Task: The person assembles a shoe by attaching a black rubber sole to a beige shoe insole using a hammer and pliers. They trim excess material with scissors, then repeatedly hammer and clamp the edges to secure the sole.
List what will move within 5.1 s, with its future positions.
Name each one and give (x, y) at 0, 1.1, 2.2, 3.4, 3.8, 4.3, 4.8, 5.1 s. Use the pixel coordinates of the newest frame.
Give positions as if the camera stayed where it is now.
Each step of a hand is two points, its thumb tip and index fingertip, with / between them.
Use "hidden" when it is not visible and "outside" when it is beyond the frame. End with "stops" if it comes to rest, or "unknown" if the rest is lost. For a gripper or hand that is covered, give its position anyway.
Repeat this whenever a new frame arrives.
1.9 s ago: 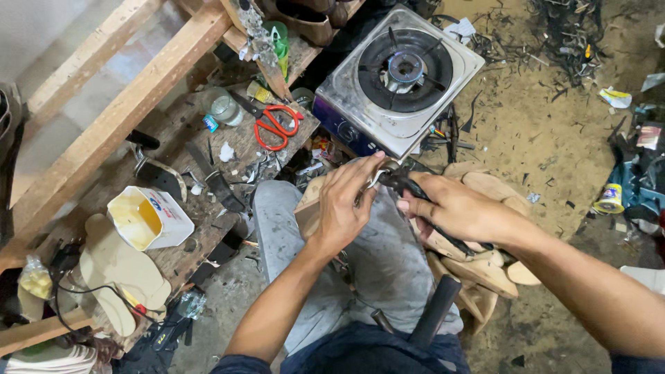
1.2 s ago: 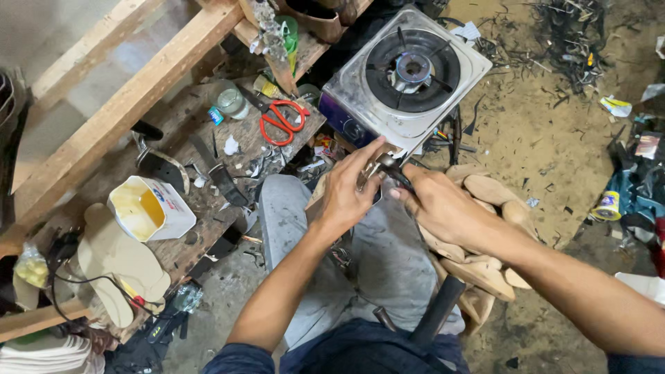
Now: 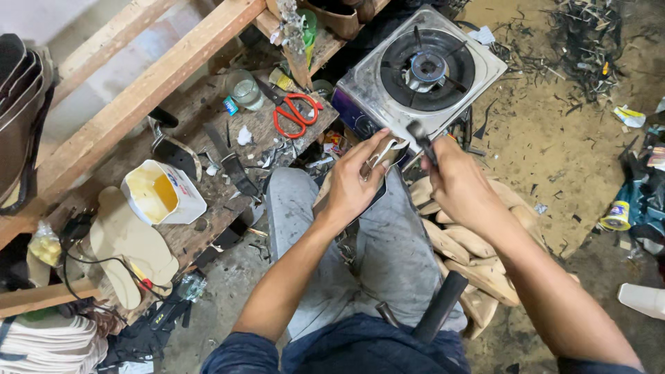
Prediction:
bronze-brown shoe on a last with beige insole: (359, 179) (371, 191) (365, 204) (361, 208) (358, 210) (356, 213) (354, 220) (362, 239)
black lasting pliers: (426, 145) (405, 165) (404, 179) (405, 177) (407, 185) (407, 193) (368, 305) (368, 305)
cobbler's hammer with black handle: (435, 313) (435, 313) (435, 313) (435, 313) (435, 313) (435, 313) (425, 320) (445, 341)
left hand: (385, 164)/(385, 128) (378, 159)/(384, 140) (380, 161)/(390, 148) (379, 163)/(391, 150) (376, 168)/(389, 155) (387, 174)/(399, 168) (344, 172)/(360, 156) (351, 198)/(362, 182)
right hand: (432, 173)/(431, 163) (424, 183)/(426, 171) (412, 192)/(421, 183) (399, 193)/(415, 184) (397, 198)/(402, 186) (399, 203)/(396, 194) (433, 330)/(409, 290) (469, 317)/(441, 312)

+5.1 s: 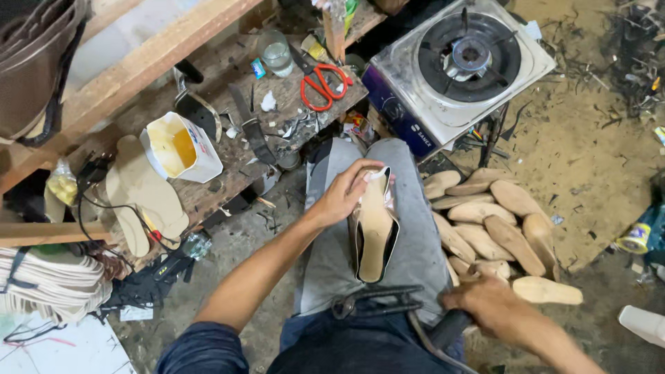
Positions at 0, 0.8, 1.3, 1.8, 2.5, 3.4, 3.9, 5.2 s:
cobbler's hammer with black handle: (442, 335) (429, 199) (405, 209) (433, 216) (418, 219) (407, 212) (420, 181) (454, 204)
left hand: (367, 181)/(382, 166) (384, 194)/(387, 167) (386, 200)/(390, 168) (372, 176)/(392, 165) (347, 151)/(395, 165) (386, 204)/(392, 171) (386, 196)/(391, 165) (389, 207)/(390, 178)
right hand: (468, 315)/(440, 306) (412, 212)/(419, 190) (405, 223)/(417, 208) (416, 224)/(423, 210) (410, 226)/(414, 210) (405, 222)/(417, 207) (411, 203)/(418, 184) (434, 218)/(442, 215)

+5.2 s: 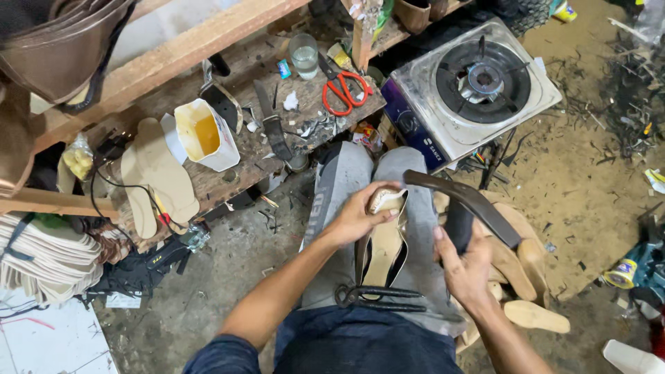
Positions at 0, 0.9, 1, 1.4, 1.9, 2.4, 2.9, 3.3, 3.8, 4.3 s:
bronze-brown shoe on a last with beige insole: (382, 237) (386, 166) (385, 162) (386, 154) (381, 177) (382, 183) (376, 181) (371, 199) (363, 200) (369, 198)
cobbler's hammer with black handle: (460, 216) (498, 226) (462, 213) (466, 221) (522, 189) (525, 191) (467, 209) (634, 267) (455, 195) (465, 186)
left hand: (395, 215)/(398, 187) (409, 174)/(413, 140) (405, 171)/(411, 137) (402, 166)/(402, 129) (407, 189)/(407, 150) (403, 196)/(408, 155) (405, 190)/(402, 156) (393, 195)/(389, 171) (396, 193)/(390, 171) (396, 195)/(391, 176)
right hand: (439, 229)/(446, 227) (466, 234)/(470, 220) (435, 224)/(447, 218) (432, 222)/(439, 216) (494, 201)/(485, 208) (494, 201)/(488, 213) (442, 221)/(453, 208) (521, 261)/(517, 243) (423, 215)/(428, 215) (432, 212)/(435, 213)

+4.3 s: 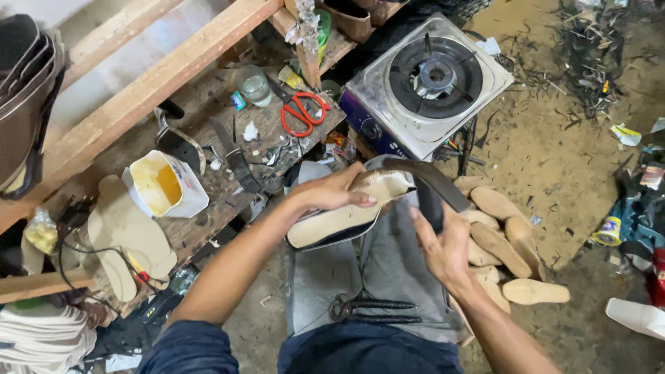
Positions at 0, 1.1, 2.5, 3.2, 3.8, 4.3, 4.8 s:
bronze-brown shoe on a last with beige insole: (348, 211) (358, 207) (491, 43) (487, 45) (370, 198) (335, 177) (355, 168)
black lasting pliers: (372, 310) (372, 310) (372, 310) (372, 310) (372, 310) (372, 310) (348, 309)
cobbler's hammer with black handle: (428, 195) (434, 316) (415, 327) (415, 327) (415, 327) (430, 338) (403, 349)
left hand: (373, 203)/(366, 184) (375, 206)/(362, 174) (340, 228)/(346, 219) (339, 225)/(346, 217) (323, 181)/(336, 163) (324, 164)/(313, 140) (358, 164)/(346, 138)
right hand: (411, 214)/(415, 214) (447, 309)/(436, 301) (482, 67)/(470, 47) (488, 65)/(475, 36) (408, 213)/(377, 211) (403, 306)/(402, 293) (354, 316)/(352, 299)

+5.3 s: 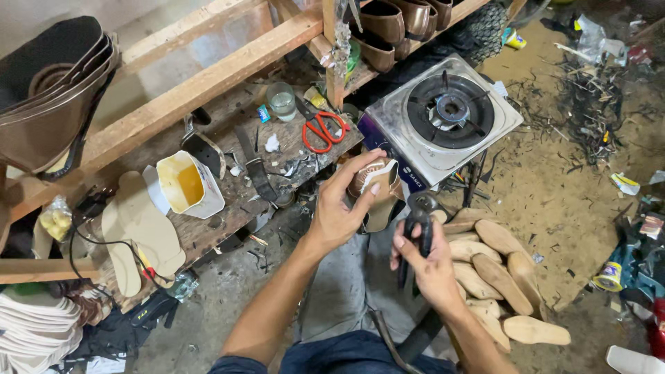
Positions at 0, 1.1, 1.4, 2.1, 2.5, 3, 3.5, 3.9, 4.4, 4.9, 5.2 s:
bronze-brown shoe on a last with beige insole: (377, 191) (365, 189) (366, 195) (356, 194) (360, 188) (363, 189) (365, 185) (370, 188) (368, 189) (363, 193) (365, 194)
black lasting pliers: (417, 237) (422, 184) (417, 242) (389, 207) (402, 199) (394, 195) (386, 190) (391, 188) (391, 198) (385, 199) (386, 194)
left hand: (375, 187)/(376, 154) (371, 181)/(366, 152) (373, 195)/(368, 163) (364, 196)/(361, 163) (367, 187)/(364, 157) (371, 185)/(368, 159) (371, 190)/(366, 153) (373, 188)/(370, 158) (366, 180)/(371, 145) (359, 184)/(356, 139) (358, 189)/(358, 137)
right hand: (399, 239)/(414, 235) (397, 192)/(420, 185) (407, 249)/(395, 242) (370, 210)/(384, 204) (381, 208)/(384, 208) (385, 210)/(397, 200) (387, 200)/(403, 189) (415, 212)/(417, 199) (406, 214)/(405, 203) (390, 211)/(399, 197) (413, 215)/(412, 205)

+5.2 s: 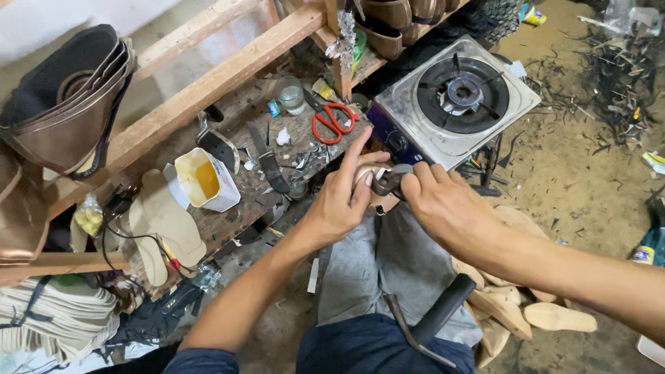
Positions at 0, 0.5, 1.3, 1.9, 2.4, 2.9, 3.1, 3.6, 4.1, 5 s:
bronze-brown shoe on a last with beige insole: (374, 183) (367, 187) (364, 188) (358, 194) (370, 198) (364, 195) (369, 198) (364, 199) (362, 202) (363, 205)
black lasting pliers: (393, 182) (384, 199) (375, 204) (388, 176) (390, 217) (376, 217) (386, 217) (370, 220) (370, 235) (367, 234)
left hand: (367, 178)/(365, 126) (361, 181)/(358, 134) (346, 187)/(343, 137) (353, 196)/(348, 145) (360, 204)/(357, 153) (354, 200)/(351, 153) (351, 206)/(351, 154) (354, 205)/(349, 157) (353, 208)/(348, 165) (355, 210)/(349, 170)
right hand: (424, 202)/(422, 192) (396, 213)/(398, 200) (392, 229)/(390, 212) (375, 189)/(384, 172) (409, 241)/(402, 222) (383, 228)/(386, 220) (414, 241)/(404, 224) (389, 238)/(388, 229) (377, 241)/(379, 226) (369, 241)/(380, 231)

